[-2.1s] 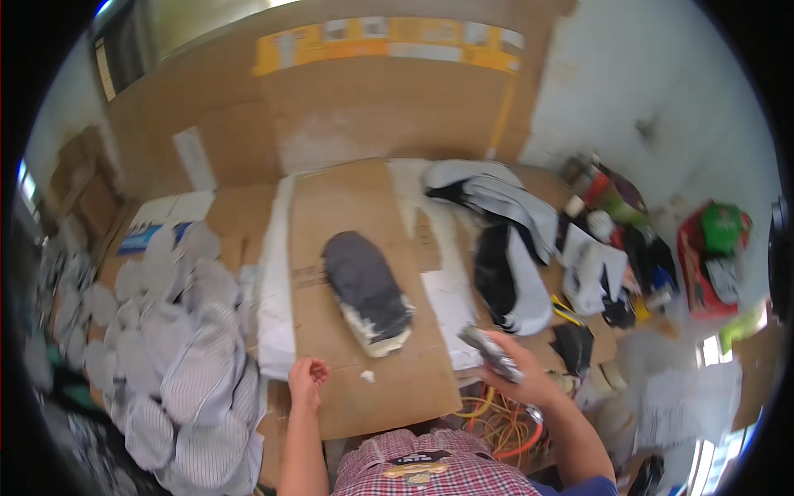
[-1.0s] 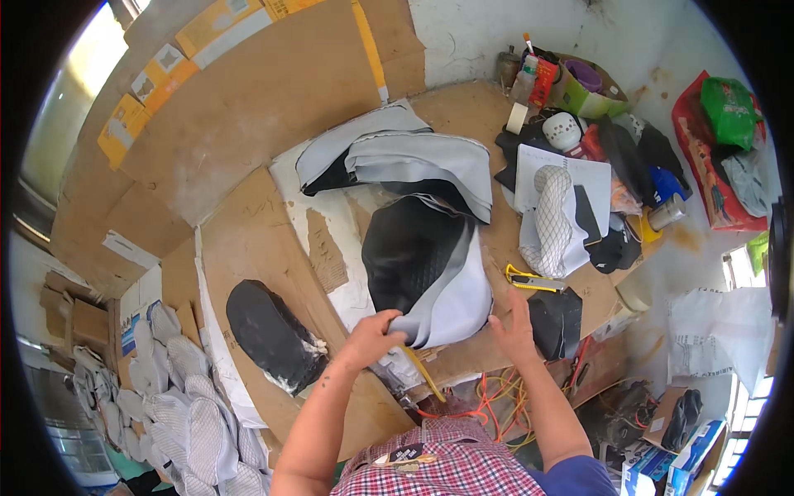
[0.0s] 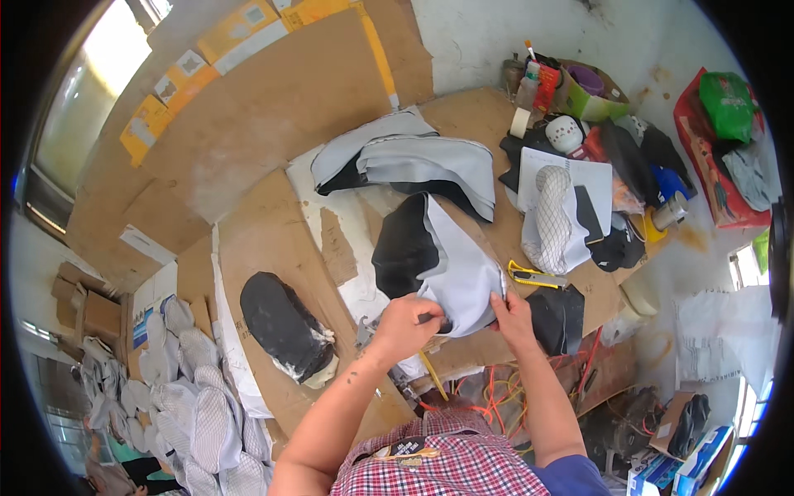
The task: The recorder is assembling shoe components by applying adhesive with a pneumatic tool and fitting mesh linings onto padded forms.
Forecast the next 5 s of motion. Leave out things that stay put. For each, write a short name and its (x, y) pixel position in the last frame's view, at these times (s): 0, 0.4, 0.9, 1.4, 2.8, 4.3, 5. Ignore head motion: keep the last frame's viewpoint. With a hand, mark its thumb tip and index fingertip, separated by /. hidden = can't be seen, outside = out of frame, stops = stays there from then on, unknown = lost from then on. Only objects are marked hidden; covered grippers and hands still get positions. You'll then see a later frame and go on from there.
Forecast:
metal pneumatic spray gun: (370, 332) (370, 332) (370, 332) (370, 332) (370, 332) outside outside
grey mesh-soled shoe lining: (440, 267) (342, 362) (248, 353) (198, 337) (261, 344) (269, 365) (269, 365)
left hand: (440, 326)/(433, 311) (377, 335)/(357, 306) (226, 329)/(236, 327) (240, 353)/(233, 331) (277, 331)/(261, 330) (336, 467)/(337, 467) (320, 462)/(319, 462)
right hand: (492, 294)/(491, 303) (489, 293)/(472, 275) (312, 359)/(308, 318) (254, 339)/(257, 288) (396, 374)/(383, 345) outside/(433, 468) outside/(485, 480)

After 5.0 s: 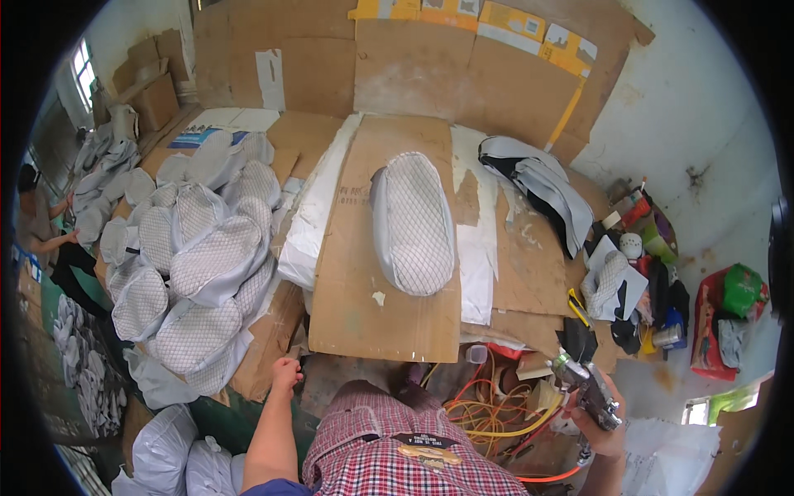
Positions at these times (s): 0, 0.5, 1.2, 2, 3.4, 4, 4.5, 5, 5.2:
metal pneumatic spray gun: (588, 389) (593, 338) (496, 279) hidden (485, 267) (485, 267) (503, 269) (552, 276) (566, 293)
grey mesh-soled shoe lining: (414, 223) (414, 223) (425, 202) (415, 180) hidden hidden hidden hidden hidden
grey mesh-soled shoe lining: hidden hidden hidden hidden (431, 214) (395, 234) (413, 229) stops
left hand: (297, 363)/(297, 363) (399, 295)/(396, 294) (394, 258)/(395, 261) (340, 166)/(341, 166) (403, 233)/(383, 225) (370, 242)/(355, 235) (390, 180)/(388, 172) (389, 183)/(383, 178) (343, 158)/(338, 154)
right hand: (572, 413)/(587, 369) (582, 368)/(593, 323) (492, 290)/(502, 262) (487, 230)/(484, 224) (437, 257)/(426, 253) (437, 307)/(450, 289) (492, 300)/(502, 274) (535, 328)/(533, 291) (547, 338)/(552, 298)

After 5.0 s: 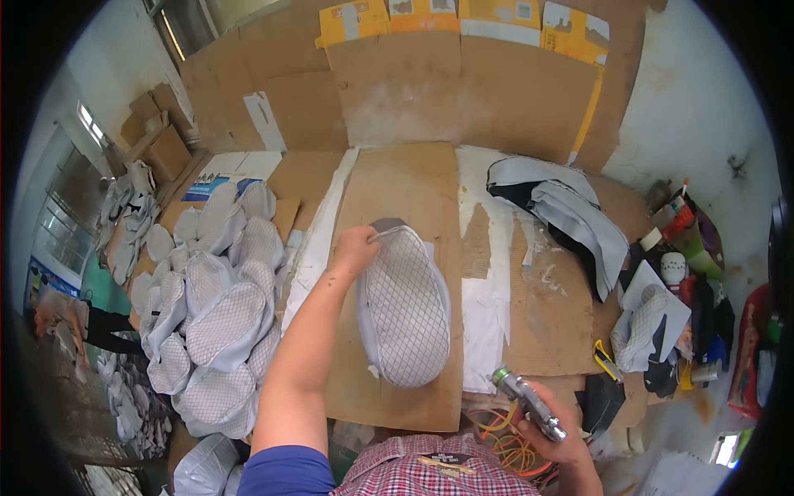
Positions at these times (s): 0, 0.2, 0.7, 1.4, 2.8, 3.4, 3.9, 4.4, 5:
metal pneumatic spray gun: (530, 403) (530, 440) outside outside (512, 336) (485, 337) stops
grey mesh-soled shoe lining: (404, 306) (400, 308) (400, 308) (400, 308) (406, 300) (395, 295) (352, 277) (248, 256) (129, 342)
grey mesh-soled shoe lining: hidden hidden hidden hidden hidden hidden (390, 352) (385, 291) (337, 330)
left hand: (377, 243)/(372, 237) (319, 226)/(316, 221) (309, 377)/(310, 374) (315, 409)/(316, 407) (387, 369)/(389, 370) (361, 343)/(363, 347) (312, 292)/(313, 296) (194, 250)/(196, 254) (194, 340)/(198, 339)
right hand: (519, 432)/(525, 390) (523, 455)/(538, 411) outside/(540, 465) outside (503, 351)/(516, 323) (444, 366)/(437, 360) (478, 353)/(481, 343) (453, 300)/(440, 285) (427, 295)/(417, 288)

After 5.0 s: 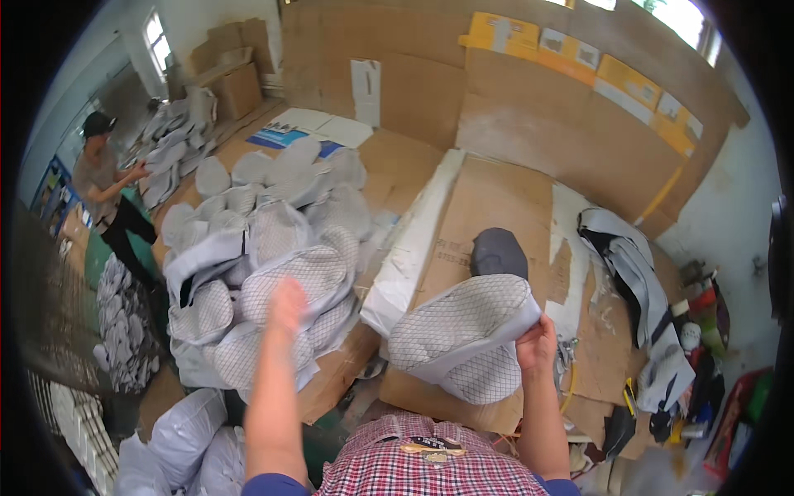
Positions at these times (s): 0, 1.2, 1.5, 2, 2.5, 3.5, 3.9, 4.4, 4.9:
metal pneumatic spray gun: (562, 360) (562, 360) (562, 360) (576, 373) (511, 391) (601, 480) outside outside outside
grey mesh-soled shoe lining: (463, 322) (534, 313) (512, 329) (525, 334) (526, 332) (531, 350) (525, 348) (529, 357) (533, 360)
left hand: (291, 286)/(294, 286) (539, 292)/(540, 260) (516, 355)/(519, 322) (520, 288)/(514, 270) (525, 270)/(525, 265) (409, 361)/(409, 357) (505, 376)/(505, 381) (503, 404)/(495, 411) (408, 397)/(410, 396)
right hand: (545, 316)/(537, 307) (520, 367)/(515, 365) (531, 398)/(539, 390) (568, 398)/(581, 374) (505, 407)/(513, 385) (576, 494)/(600, 466) outside/(582, 489) outside/(588, 493) outside

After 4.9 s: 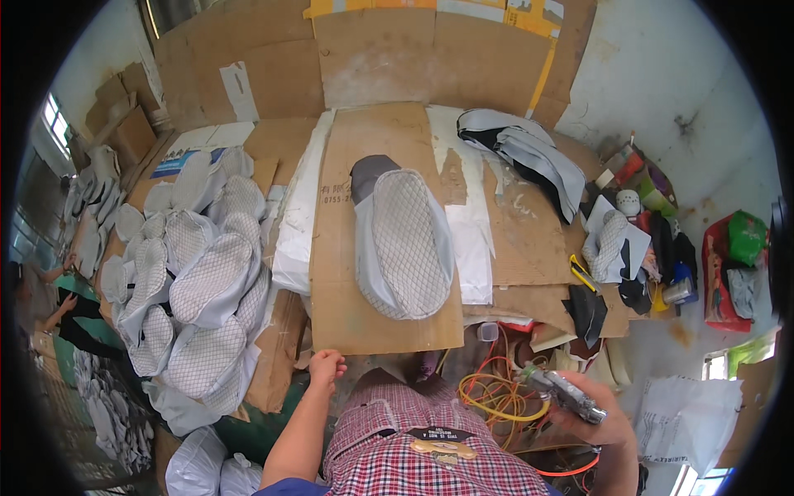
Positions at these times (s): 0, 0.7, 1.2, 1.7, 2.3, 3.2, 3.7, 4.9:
metal pneumatic spray gun: (564, 393) (589, 348) (569, 337) (505, 334) (556, 328) (535, 279) (418, 293) (545, 330)
grey mesh-soled shoe lining: (403, 244) (407, 237) (369, 226) (152, 185) hidden hidden hidden hidden
grey mesh-soled shoe lining: hidden hidden hidden (405, 250) (405, 250) (394, 241) (398, 228) (394, 233)
left hand: (338, 354)/(340, 353) (413, 301)/(413, 309) (392, 265)/(395, 265) (116, 217)/(122, 206) (344, 270)/(343, 266) (359, 193)/(360, 180) (397, 187)/(399, 173) (400, 322)/(399, 310)
right hand: (559, 411)/(559, 373) (572, 380)/(583, 335) (558, 368)/(572, 316) (504, 347)/(510, 302) (543, 362)/(558, 315) (528, 311)/(530, 270) (420, 310)/(408, 283) (536, 355)/(541, 312)

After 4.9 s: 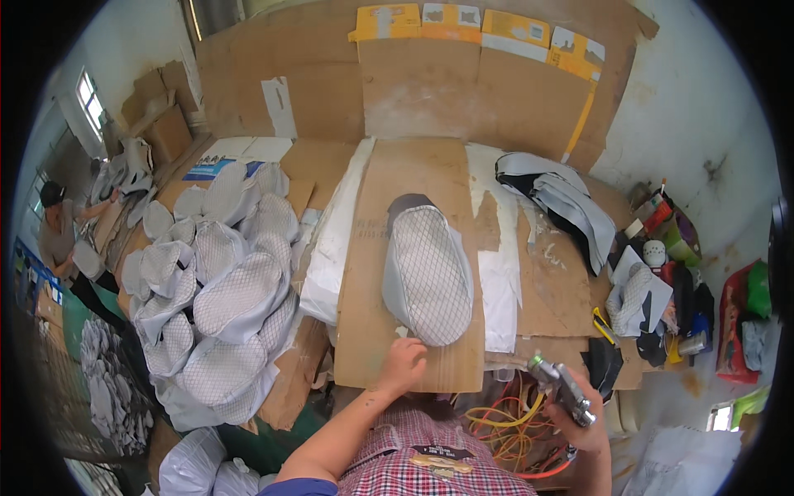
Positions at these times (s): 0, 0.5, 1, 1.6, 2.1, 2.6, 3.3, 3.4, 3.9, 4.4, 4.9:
metal pneumatic spray gun: (562, 388) (567, 436) (569, 446) (571, 408) (552, 375) (515, 336) (514, 300) stops
grey mesh-soled shoe lining: (428, 274) (428, 274) (428, 274) (429, 275) (413, 280) (198, 190) hidden hidden hidden hidden hidden
stack of grey and black shoe linings: (577, 211) (577, 211) (577, 211) (577, 211) (577, 211) (577, 211) (574, 206) (580, 207) (568, 199) (498, 239) (439, 235)
left hand: (422, 361)/(423, 349) (334, 384)/(334, 383) (351, 371)/(352, 369) (425, 333)/(422, 332) (356, 265)/(359, 257) (179, 217)/(183, 217) (396, 253)/(393, 251) (434, 240)/(432, 239) (519, 191)/(512, 188) (453, 246)/(440, 231) (410, 219)/(404, 207)
right hand: (550, 410)/(560, 371) (557, 455)/(566, 421) (556, 462)/(566, 428) (560, 429)/(566, 393) (540, 394)/(554, 351) (506, 353)/(515, 320) (584, 231)/(573, 232) (597, 225)/(586, 223) (551, 269)/(537, 253) (503, 261)/(491, 246) (423, 301)/(423, 267)

